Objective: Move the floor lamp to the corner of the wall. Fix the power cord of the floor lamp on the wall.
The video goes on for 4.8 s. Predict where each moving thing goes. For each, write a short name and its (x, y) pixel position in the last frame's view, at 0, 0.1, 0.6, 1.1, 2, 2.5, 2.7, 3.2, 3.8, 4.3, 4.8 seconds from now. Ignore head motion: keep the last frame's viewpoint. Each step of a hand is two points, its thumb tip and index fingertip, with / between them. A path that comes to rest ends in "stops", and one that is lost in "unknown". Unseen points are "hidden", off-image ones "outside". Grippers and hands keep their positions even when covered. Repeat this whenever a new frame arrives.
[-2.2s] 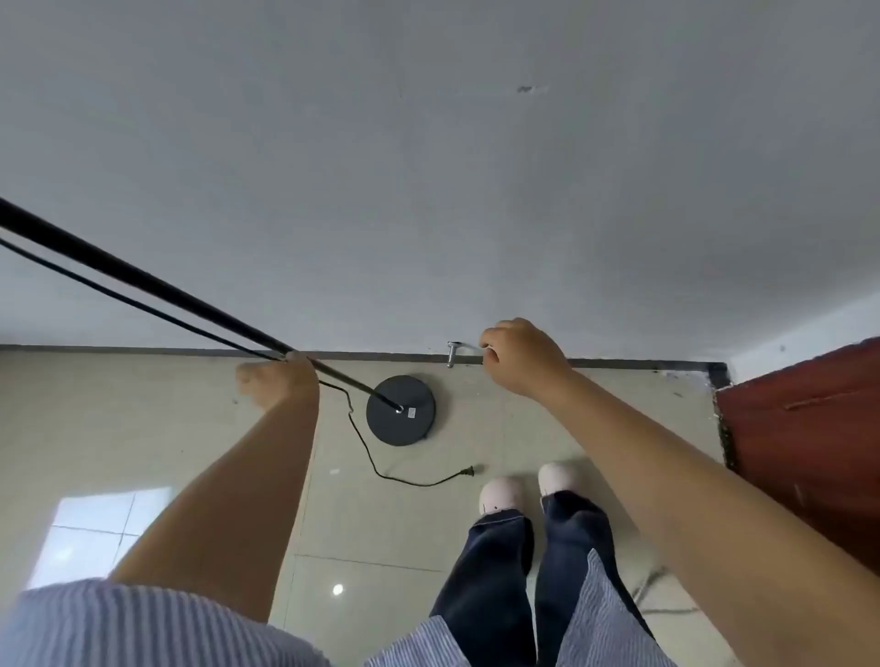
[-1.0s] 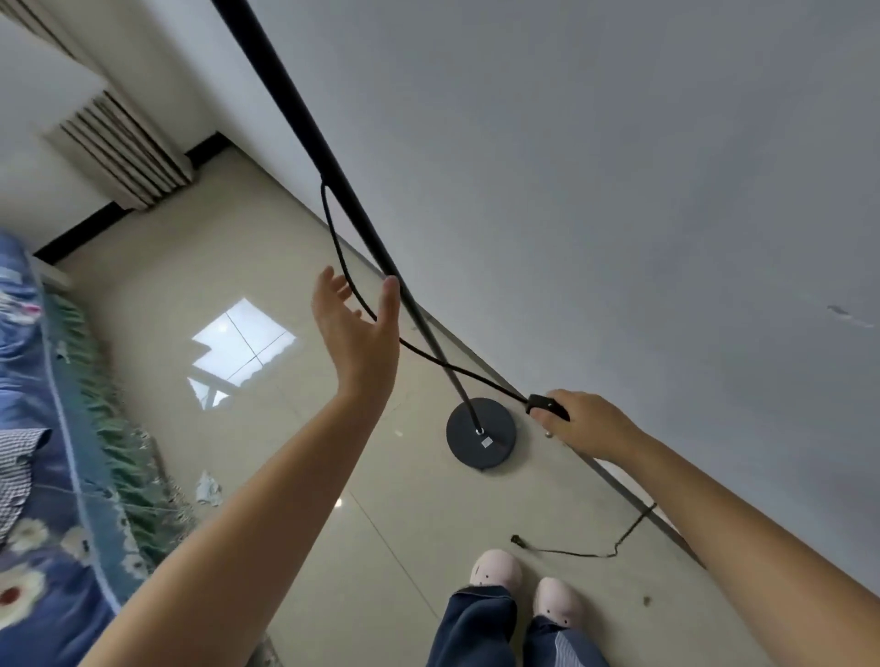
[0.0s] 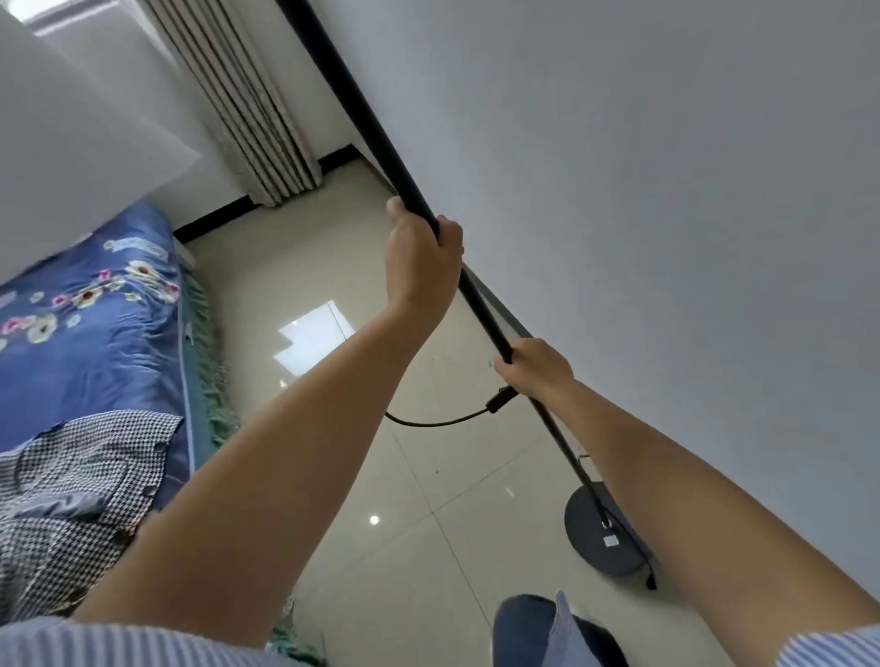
black floor lamp: (477, 303) (450, 301) (275, 194) (189, 111) (193, 29) (209, 10) (216, 6) (225, 2) outside outside outside
black power cord with switch and plug: (500, 399) (473, 393) (301, 258) (208, 155) (208, 63) (222, 40) (231, 36) (241, 33) (248, 31) (263, 33) (239, 13)
left hand: (430, 214)/(423, 211) (387, 214)/(382, 210) (184, 106)/(168, 89) (108, 39)/(98, 29) outside outside outside outside outside outside (225, 14)/(237, 4)
right hand: (501, 360)/(513, 374) (468, 354)/(481, 362) (293, 237)/(296, 233) (205, 142)/(202, 137) (207, 53)/(209, 54) (223, 34)/(220, 26) (229, 30)/(232, 28) (237, 24)/(240, 29) (243, 22)/(248, 25) (258, 32)/(265, 38) (238, 16)/(242, 18)

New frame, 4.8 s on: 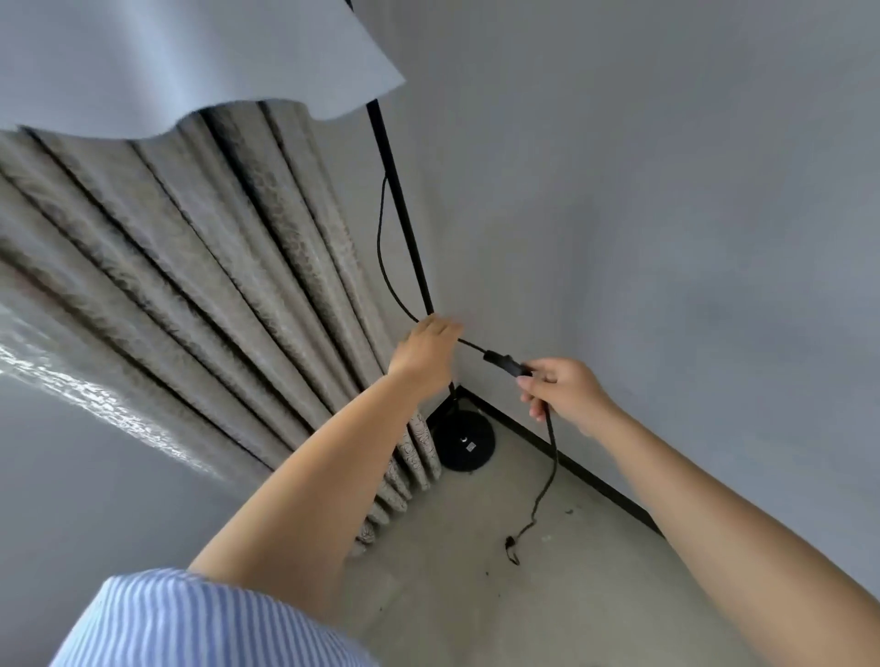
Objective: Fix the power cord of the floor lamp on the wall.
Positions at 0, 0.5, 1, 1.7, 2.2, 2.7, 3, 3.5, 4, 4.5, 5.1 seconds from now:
black power cord with switch and plug: (509, 364) (595, 426) (615, 476) (559, 374) (527, 366) (528, 361) (530, 360) (533, 358) (551, 372) (577, 411) (617, 401)
left hand: (432, 356)/(459, 317) (490, 351)/(488, 351) (566, 452)/(590, 427) (525, 369)/(523, 374) (505, 355)/(508, 357) (510, 348)/(506, 350) (510, 344)/(514, 346) (498, 349)/(505, 358) (518, 364)/(527, 364) (536, 392)/(545, 397) (603, 387)/(609, 383)
right hand: (521, 383)/(512, 373) (654, 479)/(650, 501) (659, 494)/(643, 512) (591, 361)/(588, 379) (538, 362)/(537, 366) (540, 366)/(540, 367) (538, 362)/(539, 362) (545, 351)/(552, 351) (565, 384)/(562, 380) (587, 420)/(588, 431) (624, 404)/(625, 402)

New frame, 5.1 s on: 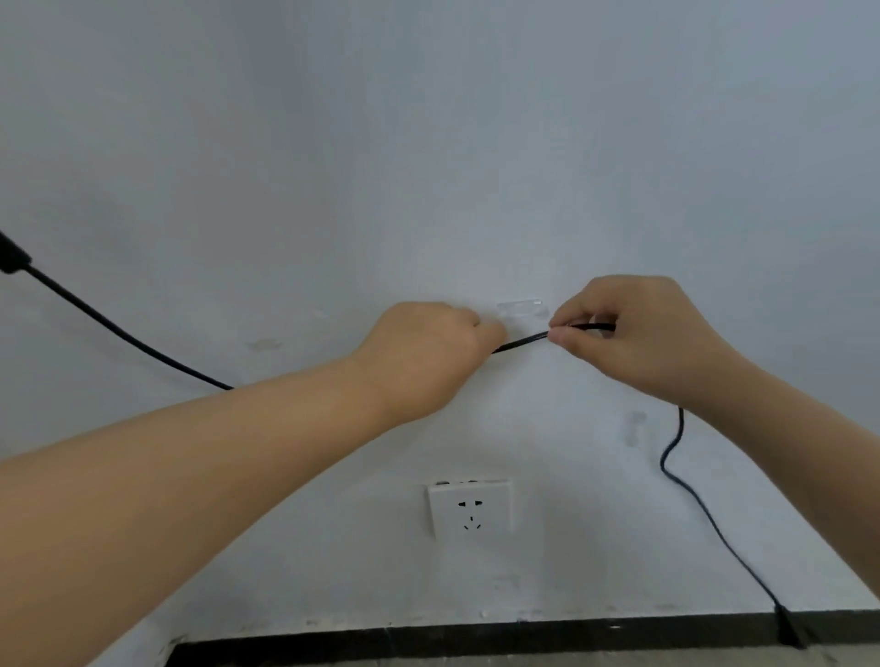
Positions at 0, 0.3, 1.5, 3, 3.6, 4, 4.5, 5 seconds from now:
black power cord with switch and plug: (523, 341) (525, 321) (604, 348) (654, 442) (577, 366) (602, 484) (581, 535) (540, 542)
left hand: (473, 334)/(479, 324) (499, 313)/(497, 278) (520, 315)/(523, 339) (596, 381)/(605, 399) (551, 419)/(570, 436) (469, 569)/(472, 558) outside (459, 638)/outside
right hand: (548, 323)/(543, 325) (551, 292)/(544, 298) (624, 362)/(601, 358) (681, 459)/(670, 465) (605, 518)/(592, 508) (581, 556)/(581, 570) (526, 613)/(524, 633) (517, 565)/(516, 585)

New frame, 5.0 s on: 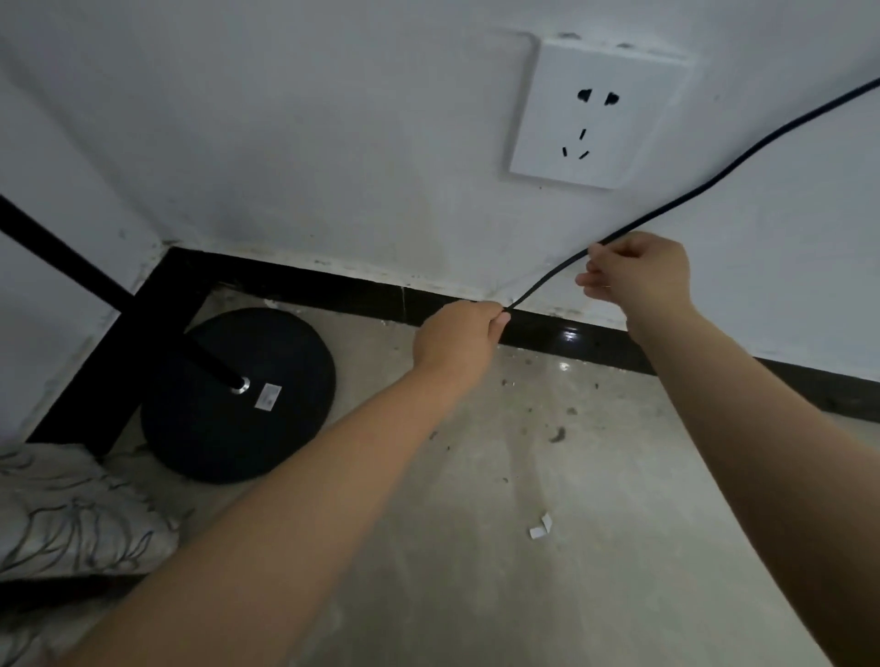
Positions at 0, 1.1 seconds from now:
black power cord with switch and plug: (646, 217) (760, 216)
left hand: (496, 301)/(482, 330) (498, 266)/(492, 239)
right hand: (594, 246)/(592, 259) (646, 276)/(625, 298)

